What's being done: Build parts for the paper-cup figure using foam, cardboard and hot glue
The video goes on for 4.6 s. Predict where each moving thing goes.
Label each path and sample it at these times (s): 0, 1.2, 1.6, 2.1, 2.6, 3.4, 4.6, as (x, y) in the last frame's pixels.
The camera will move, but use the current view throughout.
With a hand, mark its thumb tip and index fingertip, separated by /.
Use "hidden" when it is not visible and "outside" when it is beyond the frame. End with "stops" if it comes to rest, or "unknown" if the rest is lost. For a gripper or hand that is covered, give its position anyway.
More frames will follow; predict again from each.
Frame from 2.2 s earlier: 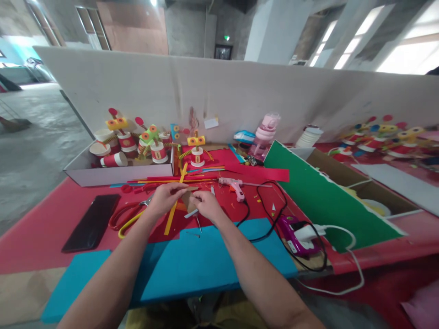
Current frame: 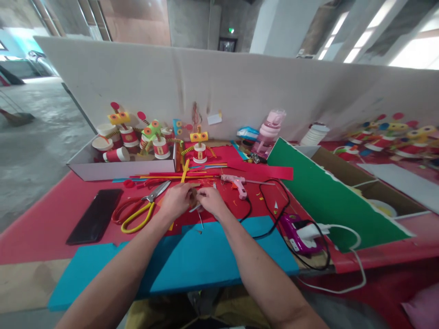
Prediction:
left hand: (187, 193)/(191, 194) (188, 195)/(194, 195) (187, 197)/(188, 196) (189, 198)/(190, 197) (188, 199)/(190, 200) (187, 188)/(187, 190) (185, 186)/(194, 184)
right hand: (196, 198)/(194, 202) (196, 201)/(196, 205) (196, 196)/(195, 198) (196, 199)/(196, 203) (195, 202)/(199, 207) (196, 187)/(193, 192) (195, 188)/(195, 187)

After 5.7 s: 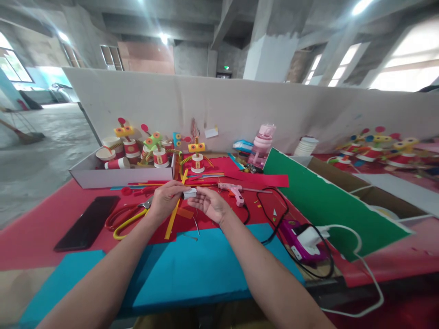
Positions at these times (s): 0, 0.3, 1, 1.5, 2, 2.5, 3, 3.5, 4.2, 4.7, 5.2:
small white-and-brown cardboard strip: (190, 193) (194, 186) (191, 186) (194, 183) (194, 192) (187, 194) (189, 202) (189, 199) (189, 193) (184, 188) (184, 190)
left hand: (181, 191)/(191, 190) (185, 186)/(187, 184) (192, 191)/(188, 194) (189, 188)/(192, 191) (192, 193)/(194, 183) (189, 190)/(189, 188) (193, 197)/(192, 196) (191, 197)/(187, 194) (190, 191)/(191, 192) (184, 186)/(182, 187) (184, 185)/(181, 188)
right hand: (195, 189)/(192, 192) (198, 184)/(195, 186) (195, 188)/(196, 191) (197, 184)/(199, 178) (198, 184)/(194, 187) (193, 190)/(192, 186) (194, 191)/(194, 192) (194, 189)/(194, 189) (199, 183)/(193, 188) (196, 189)/(192, 184) (191, 193)/(188, 192)

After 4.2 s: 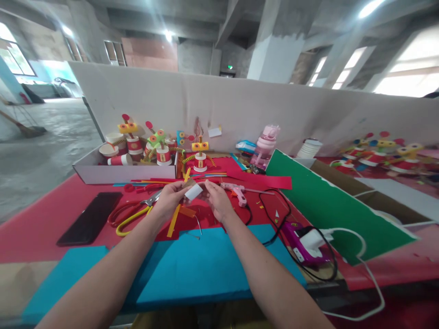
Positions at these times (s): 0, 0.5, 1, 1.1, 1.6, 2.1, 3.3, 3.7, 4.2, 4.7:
small white-and-brown cardboard strip: (193, 191) (188, 187) (188, 188) (191, 185) (192, 181) (193, 185) (185, 180) (180, 179) stops
pink hot glue gun: (236, 190) (236, 190) (236, 190) (236, 190) (236, 189) (235, 188) (206, 179) (202, 181) stops
left hand: (195, 189)/(195, 191) (188, 184)/(186, 186) (188, 184)/(184, 186) (186, 180)/(184, 178) (193, 186)/(194, 186) (193, 186)/(195, 189) (186, 181)/(187, 181) stops
right hand: (203, 182)/(197, 186) (200, 188)/(196, 183) (195, 192)/(192, 190) (197, 188)/(194, 189) (222, 180)/(221, 179) (240, 196)/(242, 193) (207, 188)/(204, 192) (204, 193)/(200, 197) stops

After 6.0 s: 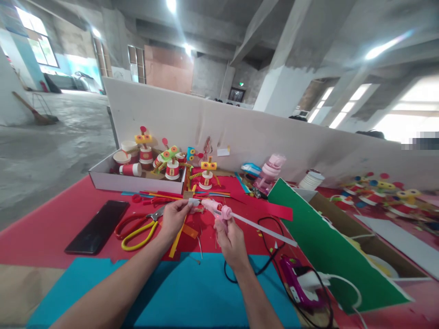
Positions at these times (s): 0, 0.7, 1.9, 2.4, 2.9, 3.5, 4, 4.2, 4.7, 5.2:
small white-and-brown cardboard strip: (192, 201) (192, 201) (190, 200) (192, 203) (195, 200) (196, 199) (200, 204) (196, 208) (200, 211) (202, 210)
pink hot glue gun: (217, 210) (216, 210) (210, 211) (227, 205) (241, 217) stops
left hand: (194, 204)/(195, 201) (195, 204)/(195, 202) (194, 205)/(195, 205) (194, 203)/(194, 203) (195, 204)/(195, 202) (194, 203)/(193, 201) (190, 198)/(189, 197) (193, 202)/(191, 200) (195, 206)/(199, 202) (195, 209)/(203, 206)
right hand: (219, 222)/(216, 218) (217, 222)/(213, 220) (210, 222)/(207, 215) (228, 217)/(224, 218) (241, 215)/(242, 226) (200, 204)/(198, 200) (206, 206)/(202, 207) (201, 209)/(196, 209) (202, 209)/(200, 212) (205, 209)/(202, 211)

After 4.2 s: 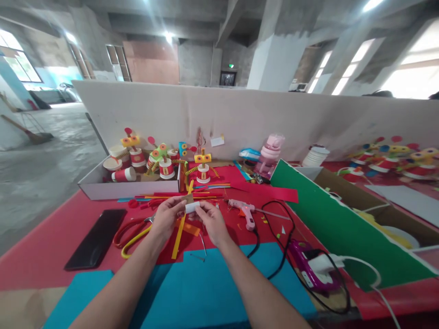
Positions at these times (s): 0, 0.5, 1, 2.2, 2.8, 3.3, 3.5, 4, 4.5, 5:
left hand: (187, 200)/(187, 199) (190, 204)/(194, 199) (190, 207)/(199, 202) (192, 208)/(201, 207) (194, 203)/(195, 202) (195, 206)/(192, 205) (193, 205)/(191, 205) (197, 209)/(196, 210) (197, 210)/(195, 213) (189, 204)/(187, 204)
right hand: (196, 207)/(192, 208) (198, 206)/(196, 209) (202, 206)/(198, 208) (203, 205)/(201, 207) (204, 202)/(198, 202) (199, 205)/(196, 209) (202, 203)/(199, 202) stops

